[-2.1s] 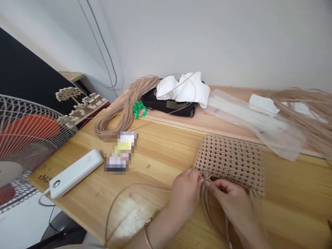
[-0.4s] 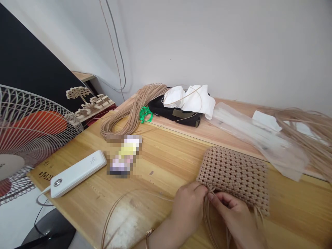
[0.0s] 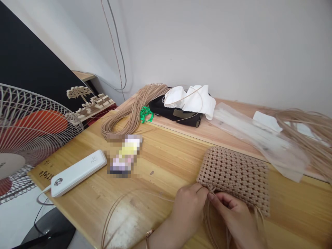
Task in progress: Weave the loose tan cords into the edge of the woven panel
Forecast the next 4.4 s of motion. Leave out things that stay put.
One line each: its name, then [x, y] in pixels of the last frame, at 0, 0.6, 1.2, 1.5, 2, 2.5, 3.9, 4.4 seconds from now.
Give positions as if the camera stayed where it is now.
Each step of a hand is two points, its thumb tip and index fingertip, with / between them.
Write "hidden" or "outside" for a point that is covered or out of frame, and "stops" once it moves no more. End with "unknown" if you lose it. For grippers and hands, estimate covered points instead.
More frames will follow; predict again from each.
tan weaving cords: [207, 211] [208, 211] [207, 210] [208, 212] [210, 213] [212, 205] [208, 212] [209, 213]
left hand: [204, 195]/[206, 201] [205, 198]/[206, 202] [204, 199]/[214, 204] [204, 198]/[213, 203] [207, 200]/[214, 201] [208, 217]/[209, 201] [202, 195]/[208, 194] [211, 192]/[211, 196]
right hand: [209, 197]/[211, 205] [209, 198]/[211, 205] [209, 195]/[208, 201] [210, 193]/[208, 201] [211, 192]/[210, 205] [210, 193]/[205, 198] [211, 193]/[210, 205] [213, 192]/[213, 207]

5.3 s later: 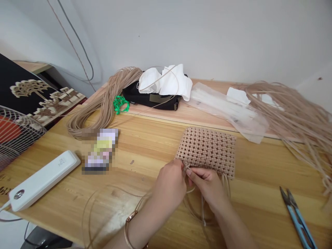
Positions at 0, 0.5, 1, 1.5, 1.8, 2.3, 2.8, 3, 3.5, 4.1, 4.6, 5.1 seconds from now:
left hand: [181, 172]/[185, 175] [190, 172]/[190, 179] [189, 172]/[190, 176] [189, 172]/[192, 175] [189, 173]/[191, 177] [190, 173]/[190, 178] [190, 174]/[188, 177] [193, 175]/[188, 178] [195, 173]/[192, 182] [192, 171]/[193, 180] [195, 173]/[193, 182] [193, 172]/[195, 184]
right hand: [189, 170]/[192, 185] [188, 172]/[193, 188] [189, 174]/[189, 185] [193, 173]/[191, 182] [192, 175]/[190, 183] [191, 176]/[190, 183] [192, 178]/[190, 181] [195, 179]/[193, 180] [196, 179]/[193, 179] [203, 180]/[202, 185] [190, 211]/[177, 192] unknown

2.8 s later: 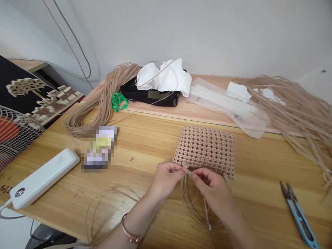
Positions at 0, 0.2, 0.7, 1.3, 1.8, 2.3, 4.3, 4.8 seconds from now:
tan weaving cords: [185, 188] [186, 188] [188, 189] [193, 187] [191, 184] [191, 185] [191, 181] [189, 184]
left hand: [190, 170]/[187, 173] [193, 171]/[188, 174] [195, 169]/[191, 178] [192, 167]/[193, 176] [194, 168]/[193, 178] [193, 168]/[194, 179] [196, 166]/[193, 181] unknown
right hand: [192, 174]/[190, 177] [194, 175]/[192, 176] [195, 174]/[193, 175] [202, 176]/[202, 181] [190, 206]/[177, 188] unknown

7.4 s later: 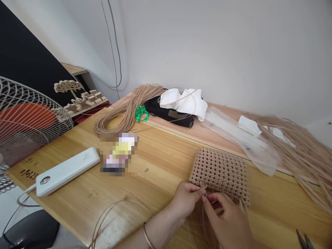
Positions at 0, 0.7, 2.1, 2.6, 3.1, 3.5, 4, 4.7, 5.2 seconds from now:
tan woven panel: [220, 174] [220, 174] [221, 174] [219, 171] [216, 168] [221, 172] stops
tan weaving cords: [202, 213] [202, 212] [201, 212] [203, 209] [206, 206] [204, 210] [210, 210] stops
right hand: [205, 198]/[206, 203] [206, 196]/[207, 204] [205, 195]/[205, 203] [129, 163]/[120, 153] [203, 167]/[195, 164] [209, 200]/[206, 201] [217, 202]/[208, 204] [214, 198]/[208, 201] [214, 198]/[209, 198]

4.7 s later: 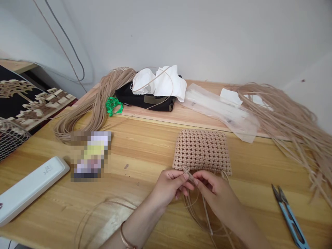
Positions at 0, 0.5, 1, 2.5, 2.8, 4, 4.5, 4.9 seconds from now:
left hand: [193, 174]/[194, 181] [192, 173]/[193, 183] [192, 173]/[193, 183] [192, 169]/[189, 180] [191, 168]/[185, 182] [186, 168]/[184, 173] [189, 167]/[187, 171] [189, 167]/[187, 171]
right hand: [196, 178]/[191, 183] [197, 178]/[192, 180] [198, 178]/[196, 186] [185, 173]/[186, 180] [186, 171]/[186, 182] [184, 170]/[187, 182] stops

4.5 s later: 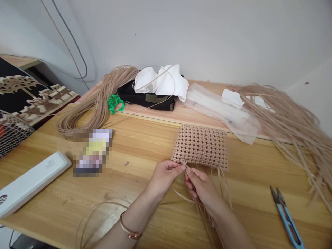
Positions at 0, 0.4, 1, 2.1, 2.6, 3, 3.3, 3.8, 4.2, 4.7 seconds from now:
tan weaving cords: [191, 188] [192, 188] [190, 188] [198, 184] [202, 187] [196, 191] [185, 189] [184, 184] stops
right hand: [185, 168]/[187, 179] [185, 167]/[188, 179] [184, 173]/[184, 178] [226, 199]/[218, 182] unknown

